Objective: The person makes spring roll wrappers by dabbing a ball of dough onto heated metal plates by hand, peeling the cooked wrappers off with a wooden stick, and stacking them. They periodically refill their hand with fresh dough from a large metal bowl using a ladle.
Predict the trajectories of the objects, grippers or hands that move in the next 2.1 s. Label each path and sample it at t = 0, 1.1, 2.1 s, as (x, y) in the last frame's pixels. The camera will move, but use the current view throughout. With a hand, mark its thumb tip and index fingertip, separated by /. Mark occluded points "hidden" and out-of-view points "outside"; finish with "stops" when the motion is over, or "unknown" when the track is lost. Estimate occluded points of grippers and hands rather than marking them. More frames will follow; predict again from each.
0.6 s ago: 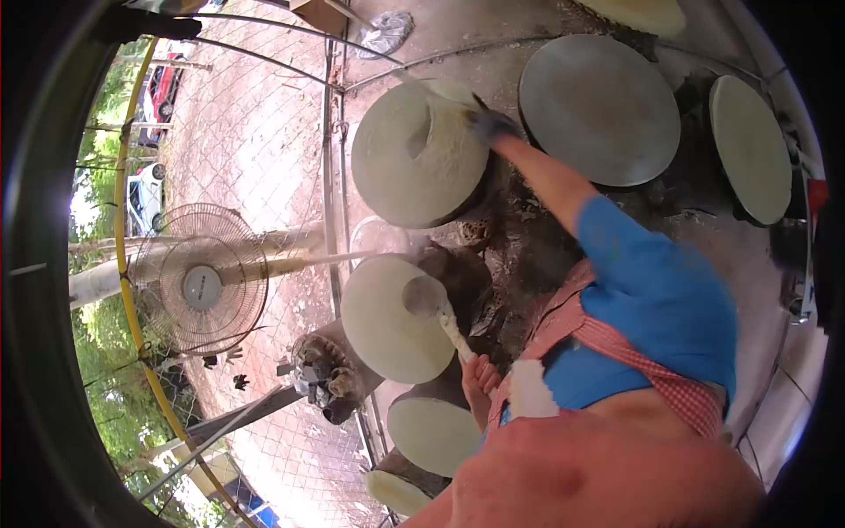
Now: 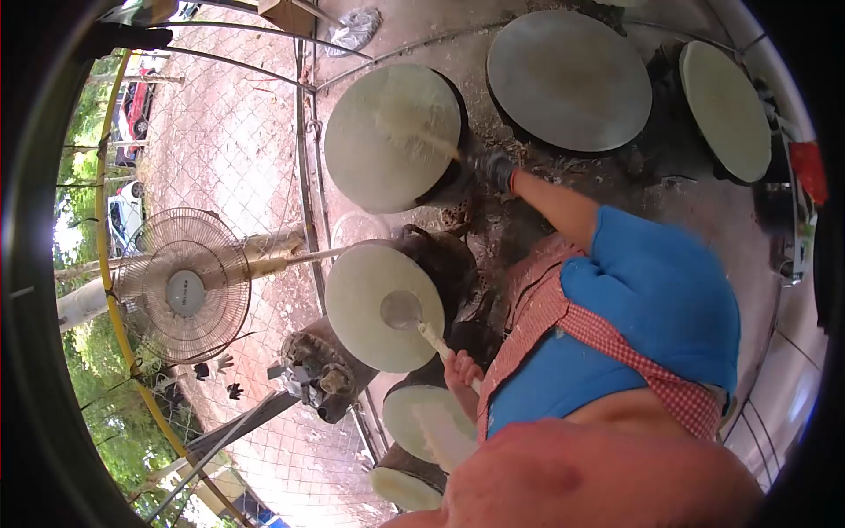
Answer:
metal ladle with white handle: (428, 333) (411, 190) (621, 428)
flat wooden stick: (425, 137) (444, 159) (511, 432)
left hand: (451, 354)/(454, 363) (420, 192)/(421, 197) (632, 419)/(637, 416)
right hand: (469, 153)/(466, 154) (504, 171)/(495, 163) (525, 390)/(514, 384)

